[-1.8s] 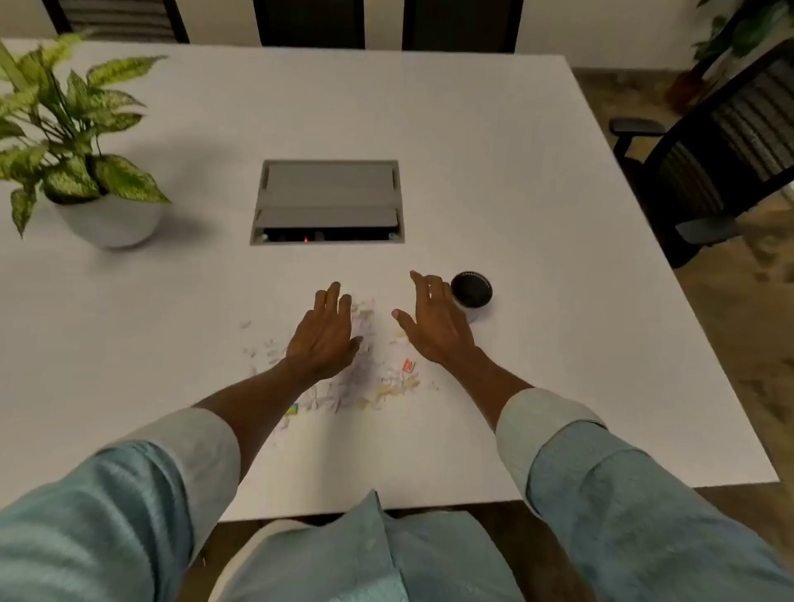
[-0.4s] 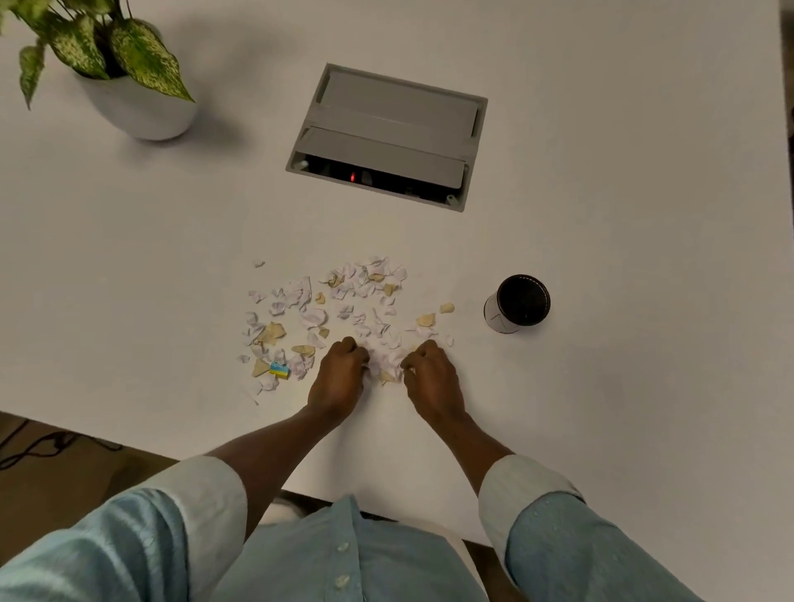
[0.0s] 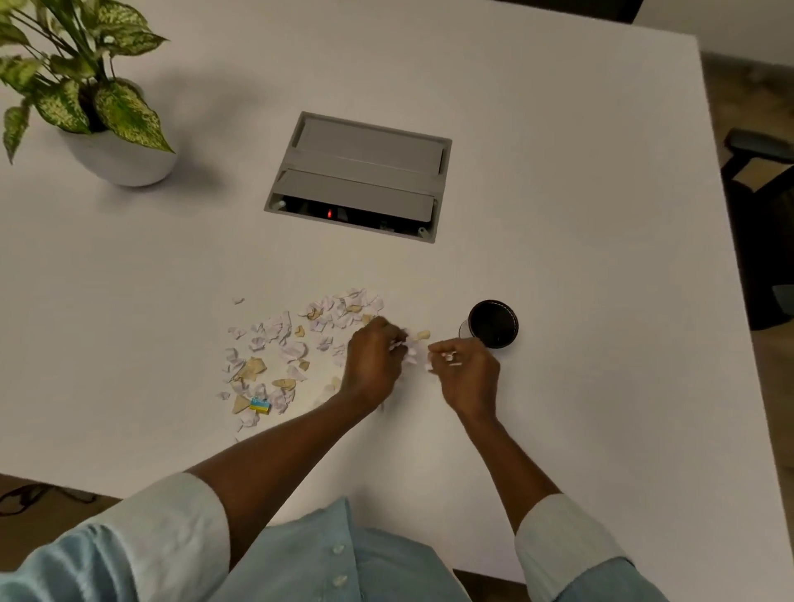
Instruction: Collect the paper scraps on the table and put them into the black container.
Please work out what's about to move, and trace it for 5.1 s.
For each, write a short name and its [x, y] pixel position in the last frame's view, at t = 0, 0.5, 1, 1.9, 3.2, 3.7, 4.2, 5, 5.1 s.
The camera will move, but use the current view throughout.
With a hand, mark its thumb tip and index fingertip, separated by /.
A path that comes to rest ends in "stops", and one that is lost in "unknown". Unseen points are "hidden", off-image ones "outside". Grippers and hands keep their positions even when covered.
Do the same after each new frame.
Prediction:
handful of white paper scraps: [417, 353] [500, 308] [496, 328] [483, 326] hidden hidden hidden hidden hidden
small bunch of paper scraps: hidden hidden hidden [395, 358] [490, 321] hidden hidden hidden hidden
small bunch of tan and white paper scraps: hidden hidden hidden [360, 367] [360, 367] [360, 367] [360, 367] [375, 375] [381, 376]
left hand: [399, 347]/[403, 346] [482, 310]/[483, 307] [489, 312]/[485, 288] [354, 434]/[330, 350] stops
right hand: [433, 356]/[435, 351] [512, 311]/[513, 304] [529, 310]/[518, 299] [369, 388]/[400, 330] [492, 313]/[497, 308] [452, 278]/[465, 271] [431, 300]/[454, 286] [389, 389]/[393, 360] [404, 396]/[398, 369]

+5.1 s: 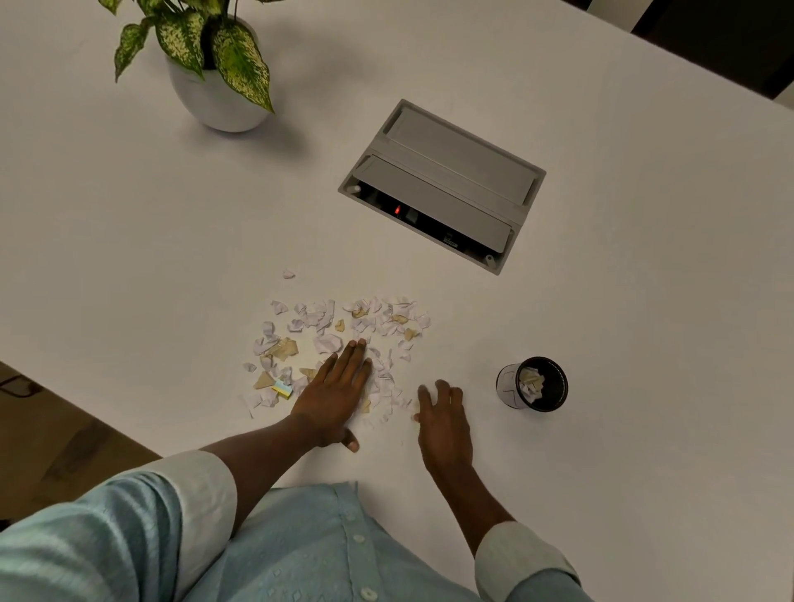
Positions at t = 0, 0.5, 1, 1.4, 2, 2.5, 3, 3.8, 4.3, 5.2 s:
small bunch of tan and white paper scraps: [419, 411] [436, 409] [557, 377] [545, 380] [531, 382] [531, 382] hidden hidden hidden hidden
handful of white paper scraps: [385, 389] [385, 389] [385, 389] [385, 389] [382, 387] [381, 389] [481, 377] [545, 384] stops
left hand: [360, 447]/[367, 357] [362, 448]/[367, 356] [363, 447]/[367, 356] [372, 449]/[371, 361] [361, 405]/[379, 346] [360, 383]/[364, 385] [462, 371]/[454, 373] [537, 377]/[547, 367] [431, 359]/[431, 357] [382, 340]/[379, 301]
right hand: [426, 426]/[427, 396] [440, 411]/[431, 398] [545, 377]/[555, 364] [483, 381]/[487, 371] [381, 406]/[390, 355] [395, 389]/[392, 388] [496, 384]/[506, 383] [570, 397]/[570, 381] [450, 392]/[468, 377] [402, 343]/[415, 302]

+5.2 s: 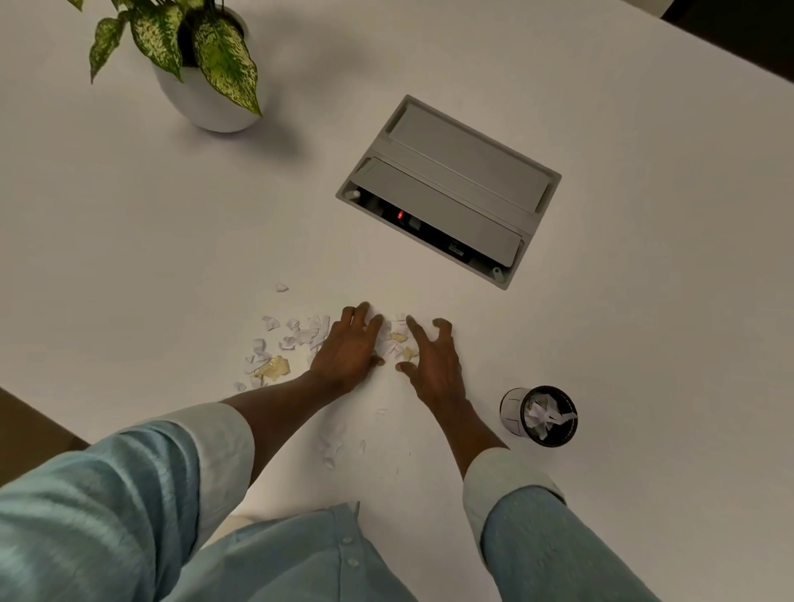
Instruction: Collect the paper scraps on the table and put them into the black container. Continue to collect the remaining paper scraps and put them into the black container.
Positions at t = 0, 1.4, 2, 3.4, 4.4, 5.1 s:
handful of white and tan paper scraps: [395, 339] [563, 423] [546, 419] [541, 414] [541, 414] hidden
small white paper scrap: hidden [414, 384] [414, 384] [414, 384] [406, 381] [513, 417]
left hand: [379, 360]/[377, 317] [545, 413]/[546, 412] [445, 420]/[451, 402] [360, 477]/[398, 403] stops
right hand: [399, 364]/[414, 320] [571, 430]/[576, 425] [545, 439]/[553, 419] [483, 450]/[472, 429] [420, 383]/[406, 369] [516, 426]/[516, 417]

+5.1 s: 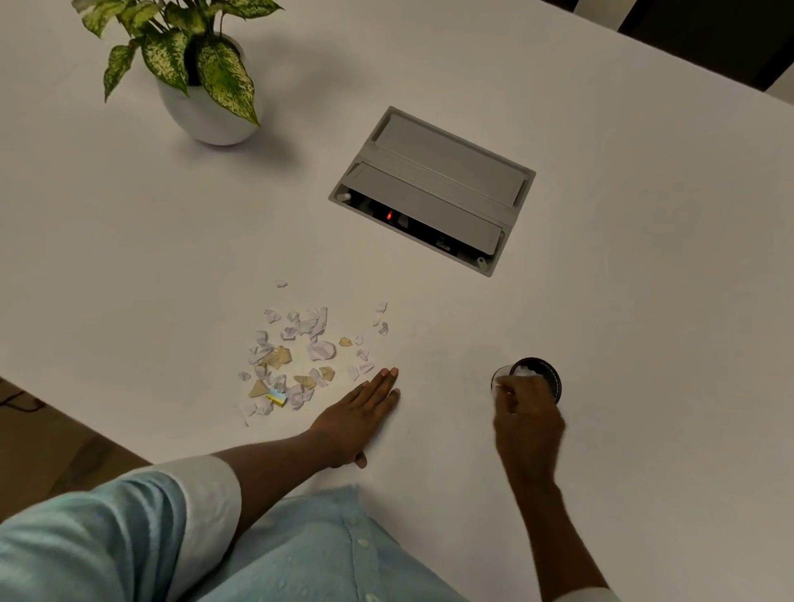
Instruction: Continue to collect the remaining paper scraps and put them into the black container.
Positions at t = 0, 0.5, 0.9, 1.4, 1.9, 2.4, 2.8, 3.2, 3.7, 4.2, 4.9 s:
small white paper scrap: [500, 385] [529, 385] hidden hidden hidden hidden hidden hidden hidden hidden hidden
paper scraps with yellow and blue piece: [278, 397] [278, 397] [296, 390] [317, 381] [321, 392] [357, 390] [502, 386] [553, 383] [529, 389] [527, 377] [528, 388]
left hand: [365, 453]/[394, 381] [373, 441]/[384, 393] [314, 428]/[292, 384] [310, 403]/[313, 367] [304, 396]/[311, 393] [344, 394]/[348, 388] [494, 389]/[493, 382] [547, 392]/[547, 377] [482, 384]/[483, 362] [404, 463]/[428, 407] [343, 460]/[334, 404]
right hand: [503, 394]/[502, 384] [542, 401]/[535, 381] [406, 409]/[415, 382] [347, 412]/[360, 347] [357, 376]/[350, 368] [403, 397]/[399, 393] [530, 406]/[536, 402] [560, 398]/[565, 396] [537, 401]/[545, 384] [501, 391]/[520, 372] [395, 432]/[414, 399]

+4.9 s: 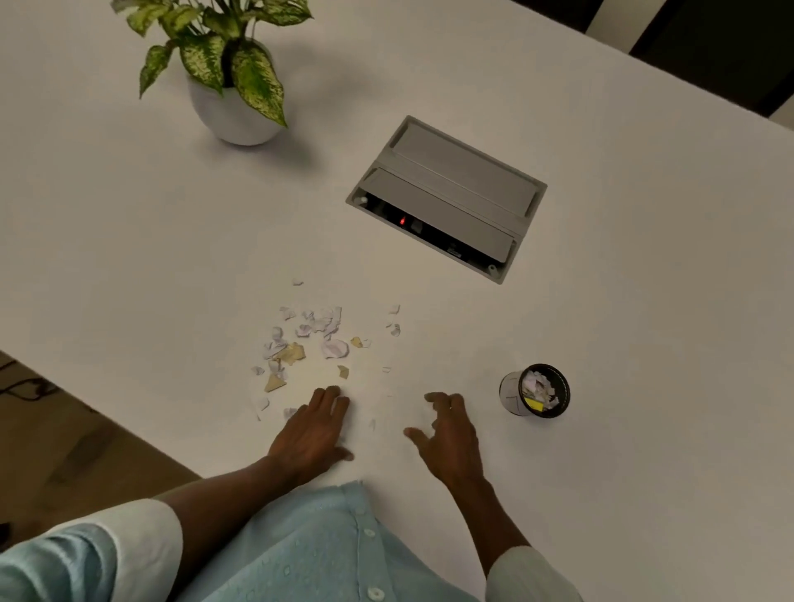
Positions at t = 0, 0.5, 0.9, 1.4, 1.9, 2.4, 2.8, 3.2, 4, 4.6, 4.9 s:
pinch of tiny white paper scraps: [350, 418] [354, 414] [349, 402] [346, 401] [365, 402] [517, 354] [569, 392] hidden hidden hidden hidden
left hand: [353, 457]/[345, 402] [343, 418]/[352, 405] [337, 405]/[344, 408] [333, 411]/[345, 408] [359, 406]/[369, 404] [513, 362]/[519, 359] [559, 375]/[564, 379] [489, 384]/[491, 384] [381, 436]/[383, 405] [298, 424]/[237, 380] [302, 404]/[258, 348]
right hand: [406, 431]/[425, 399] [364, 424]/[389, 369] [387, 386]/[380, 378] [403, 397]/[397, 389] [413, 420]/[414, 410] [534, 395]/[548, 389] [573, 397]/[577, 390] [546, 411]/[548, 393] [505, 387]/[518, 370] [350, 388]/[367, 335] [342, 372]/[330, 320]

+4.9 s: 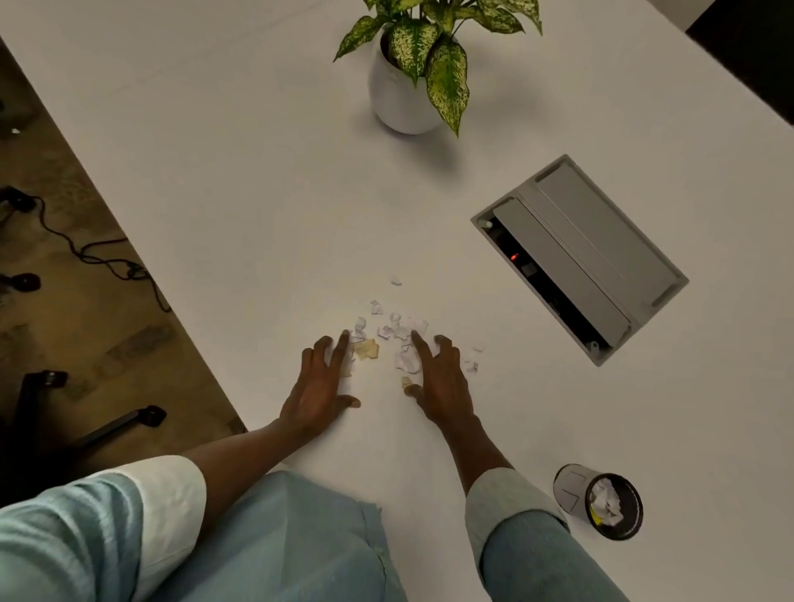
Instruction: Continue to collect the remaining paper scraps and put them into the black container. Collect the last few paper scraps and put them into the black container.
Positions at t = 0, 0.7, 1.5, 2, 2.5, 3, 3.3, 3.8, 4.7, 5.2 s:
handful of white and tan paper scraps: [375, 349] [386, 373] [561, 474] [627, 511] [608, 501] [609, 493] [602, 492] [597, 496] stops
thin white paper scrap: hidden hidden hidden hidden [670, 514] [670, 514] [670, 514] [670, 514] [681, 536] [642, 502]
left hand: [360, 403]/[342, 333] [344, 380]/[356, 374] [545, 463]/[551, 461] [631, 522]/[634, 503] [560, 488]/[567, 465] [448, 483]/[480, 438] [442, 489]/[482, 439] [432, 486]/[478, 438] stops
right hand: [409, 388]/[417, 333] [419, 379]/[415, 373] [574, 508]/[584, 512] [630, 533]/[627, 540] [611, 534]/[636, 531] [589, 506]/[607, 503] [577, 491]/[588, 492] [660, 548]/[684, 520] [657, 534]/[664, 526] [628, 533]/[634, 502]

